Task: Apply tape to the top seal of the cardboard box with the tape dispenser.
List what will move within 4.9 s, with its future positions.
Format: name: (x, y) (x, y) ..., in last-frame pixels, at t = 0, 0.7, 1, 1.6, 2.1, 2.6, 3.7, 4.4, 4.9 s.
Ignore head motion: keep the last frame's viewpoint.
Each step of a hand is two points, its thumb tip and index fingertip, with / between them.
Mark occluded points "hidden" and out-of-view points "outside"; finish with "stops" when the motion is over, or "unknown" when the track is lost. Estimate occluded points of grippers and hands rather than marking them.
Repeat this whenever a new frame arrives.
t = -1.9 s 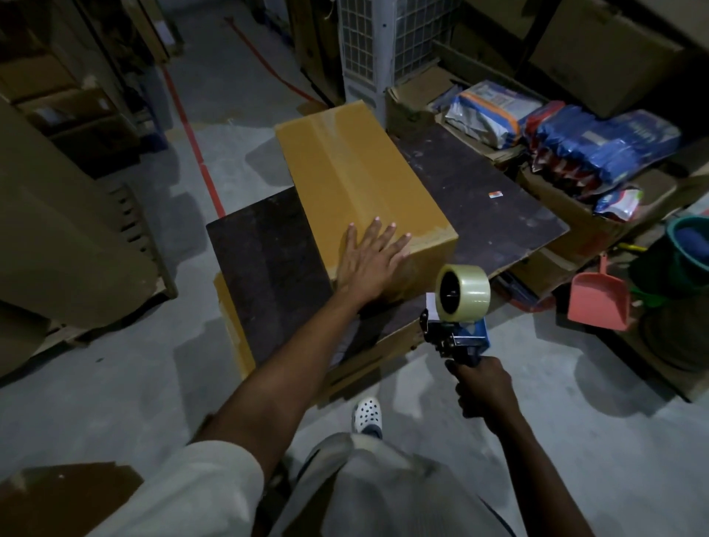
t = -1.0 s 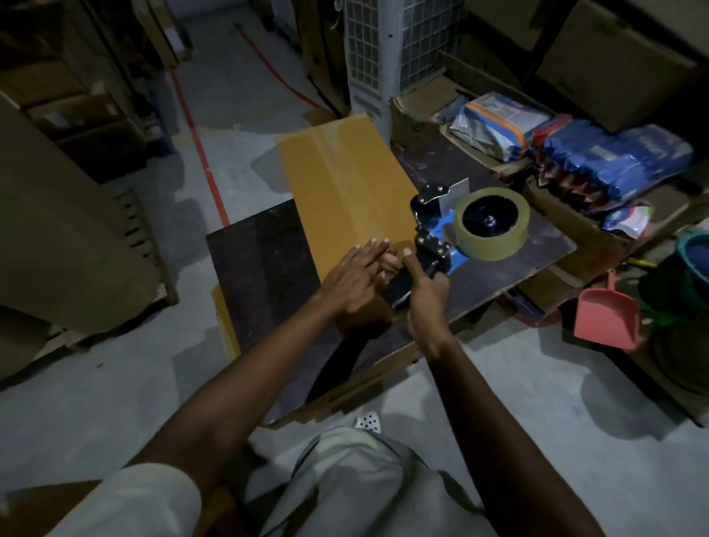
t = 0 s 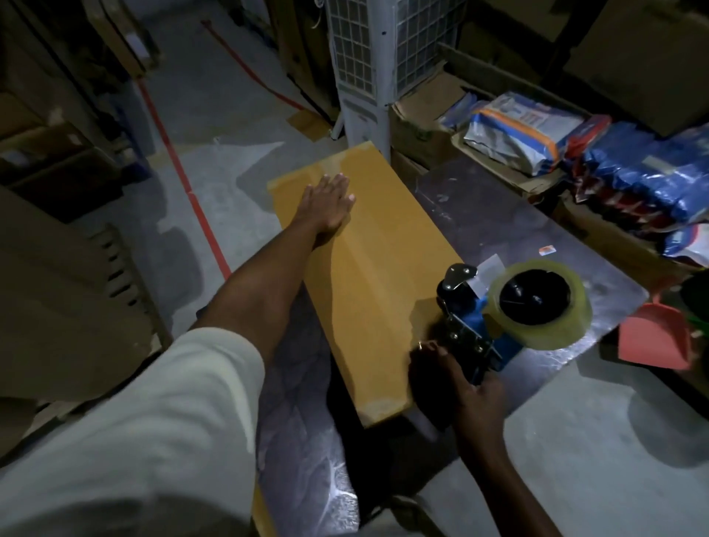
brown cardboard box: (369, 277) (369, 277) (369, 277) (382, 278) (383, 276) (371, 330) (376, 312) stops
blue tape dispenser with clear tape roll: (493, 321) (490, 321) (495, 328) (587, 377) (604, 398) (667, 394) outside outside outside
left hand: (350, 197)/(343, 179) (368, 216)/(346, 197) (411, 321)/(396, 286) (435, 442)/(416, 408) (371, 400)/(362, 412) (509, 458)/(498, 463) outside/(704, 510) outside outside
right hand: (446, 357)/(440, 352) (441, 349)/(439, 351) (440, 345)/(434, 357) (517, 391)/(508, 395) (541, 408)/(528, 397) (592, 402)/(575, 396) outside outside outside

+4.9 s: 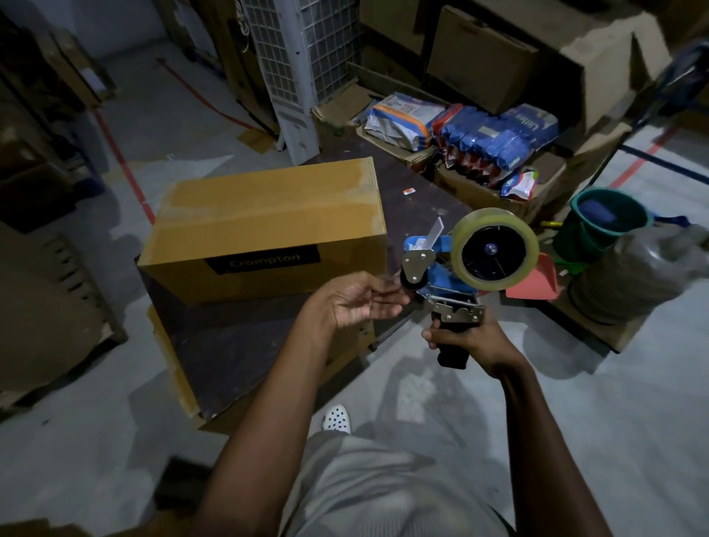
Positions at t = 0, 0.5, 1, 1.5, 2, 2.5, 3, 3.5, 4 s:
blue tape dispenser with clear tape roll: (463, 275) (438, 241) (421, 182) (406, 202) (401, 198) (401, 194) (398, 185) (404, 218) (403, 253)
left hand: (395, 290)/(402, 288) (375, 242)/(377, 244) (358, 153)/(351, 158) (368, 145)/(364, 149) (368, 162)/(365, 165) (381, 149)/(367, 168) stops
right hand: (428, 335)/(438, 331) (423, 290)/(427, 293) (411, 225)/(416, 235) (396, 240)/(404, 236) (389, 239)/(395, 234) (387, 228)/(393, 238) (390, 227)/(393, 231) (396, 262)/(398, 265) (390, 301)/(393, 302)

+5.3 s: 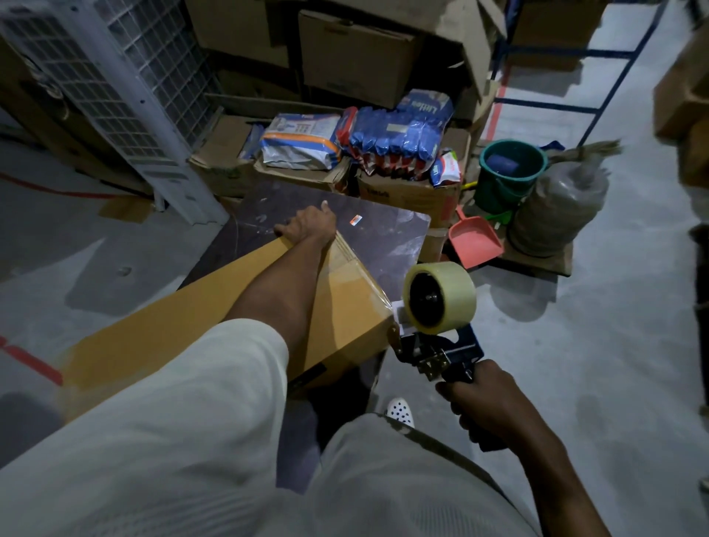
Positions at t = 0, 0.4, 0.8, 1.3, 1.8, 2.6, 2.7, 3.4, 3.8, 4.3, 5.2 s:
brown cardboard box: (227, 321) (230, 323) (226, 327) (227, 340) (222, 344) (232, 326) (231, 326) (219, 354) (223, 349) (232, 334) (276, 357)
blue tape dispenser with clear tape roll: (439, 324) (445, 348) (429, 279) (379, 252) (385, 252) (385, 252) (385, 252) (385, 252) (385, 252) (385, 252) (385, 244)
left hand: (327, 205)/(312, 223) (327, 204)/(318, 223) (324, 208)/(319, 223) (333, 216)/(320, 219) (330, 220)/(326, 232) (332, 212)/(316, 213) (330, 212)/(316, 214) (379, 265)/(366, 253) (348, 232)/(328, 222) (338, 216)/(326, 219) (350, 210)/(323, 204)
right hand: (448, 389)/(457, 394) (452, 402)/(456, 417) (428, 321)/(441, 324) (385, 269)/(393, 273) (329, 246)/(344, 229) (386, 304)/(377, 290) (389, 301)/(378, 292) (414, 281)/(395, 295) (381, 279)/(369, 290) (380, 287)/(368, 277) (396, 274)/(412, 267)

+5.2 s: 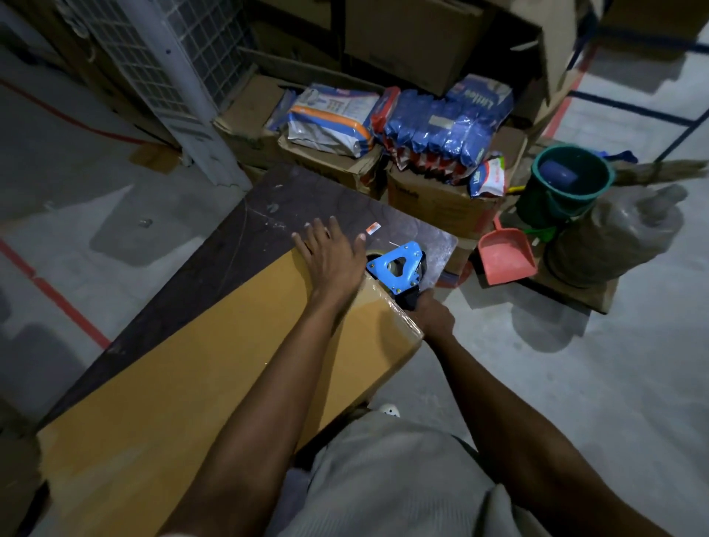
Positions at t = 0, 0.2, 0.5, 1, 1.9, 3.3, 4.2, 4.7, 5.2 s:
blue tape dispenser with clear tape roll: (397, 270) (402, 245) (508, 246) (526, 436) outside (179, 495) (186, 531) outside (264, 472)
left hand: (359, 236)/(330, 220) (353, 265)/(350, 250) (436, 308)/(438, 301) (459, 456)/(417, 430) outside outside outside (125, 504)/(144, 498) (109, 435)/(106, 437)
right hand: (403, 308)/(423, 301) (406, 290)/(414, 299) (500, 287)/(489, 292) outside/(528, 535) outside outside outside outside outside

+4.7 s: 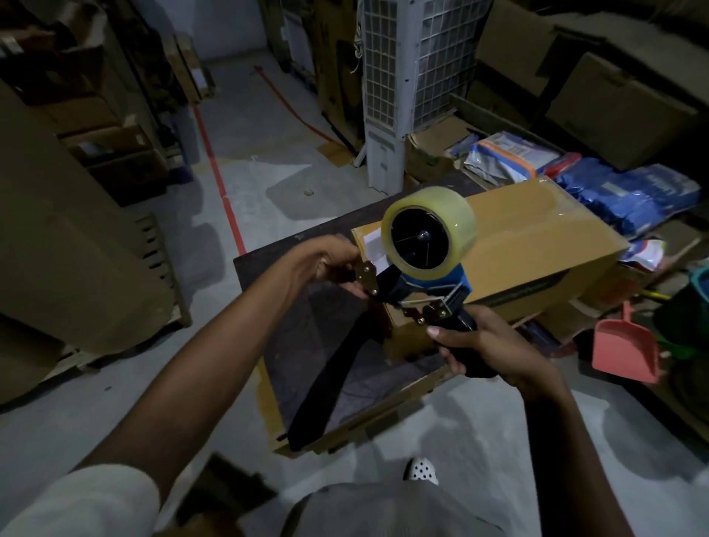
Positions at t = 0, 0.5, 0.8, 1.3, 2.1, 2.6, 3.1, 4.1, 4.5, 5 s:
blue tape dispenser with clear tape roll: (421, 266) (455, 281) (432, 301) (394, 279) (391, 272) (389, 275) (409, 303) (421, 367) (364, 399) (326, 388)
left hand: (355, 270)/(364, 274) (353, 238)/(347, 240) (351, 234)/(345, 234) (351, 220)/(347, 219) (346, 224)/(341, 219) (365, 226)/(349, 226) (364, 225)/(342, 229) (364, 225)/(341, 230) (364, 222)/(343, 234) (369, 254)/(348, 266)
right hand: (427, 328)/(443, 343) (451, 345)/(472, 359) (438, 364)/(458, 373) (402, 337)/(414, 347) (393, 327)/(393, 326) (392, 327)/(394, 331) (409, 357)/(418, 370) (425, 431)/(434, 442) (395, 444)/(411, 440) (373, 402)/(372, 379)

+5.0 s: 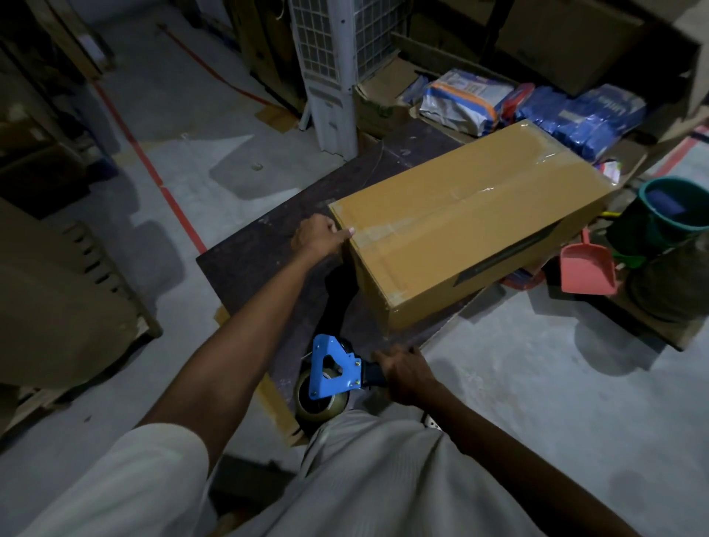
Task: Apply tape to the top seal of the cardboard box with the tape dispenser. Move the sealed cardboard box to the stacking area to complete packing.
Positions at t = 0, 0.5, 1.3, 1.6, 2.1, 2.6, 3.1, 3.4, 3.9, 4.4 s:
brown cardboard box: (468, 219) (468, 219) (468, 219) (468, 214) (468, 222) (462, 222) (448, 218) (448, 204) (477, 154) (464, 98)
blue tape dispenser with clear tape roll: (336, 376) (348, 361) (348, 361) (348, 361) (348, 361) (348, 361) (348, 361) (348, 361) (348, 361) hidden
left hand: (352, 228)/(332, 246) (381, 275)/(379, 270) (383, 269)/(366, 248) (352, 220)/(325, 214) (336, 201)/(345, 211) (331, 204)/(340, 198) (343, 238)/(352, 230) (382, 220)/(377, 223) (487, 86)/(477, 112) outside/(473, 43)
right hand: (386, 379)/(379, 356) (395, 294)/(394, 291) (389, 306)/(390, 282) (387, 306)/(391, 291) (388, 306)/(392, 288) (388, 304)/(393, 286) (427, 306)/(480, 291) (495, 257)/(531, 248) (645, 68)/(649, 68) outside

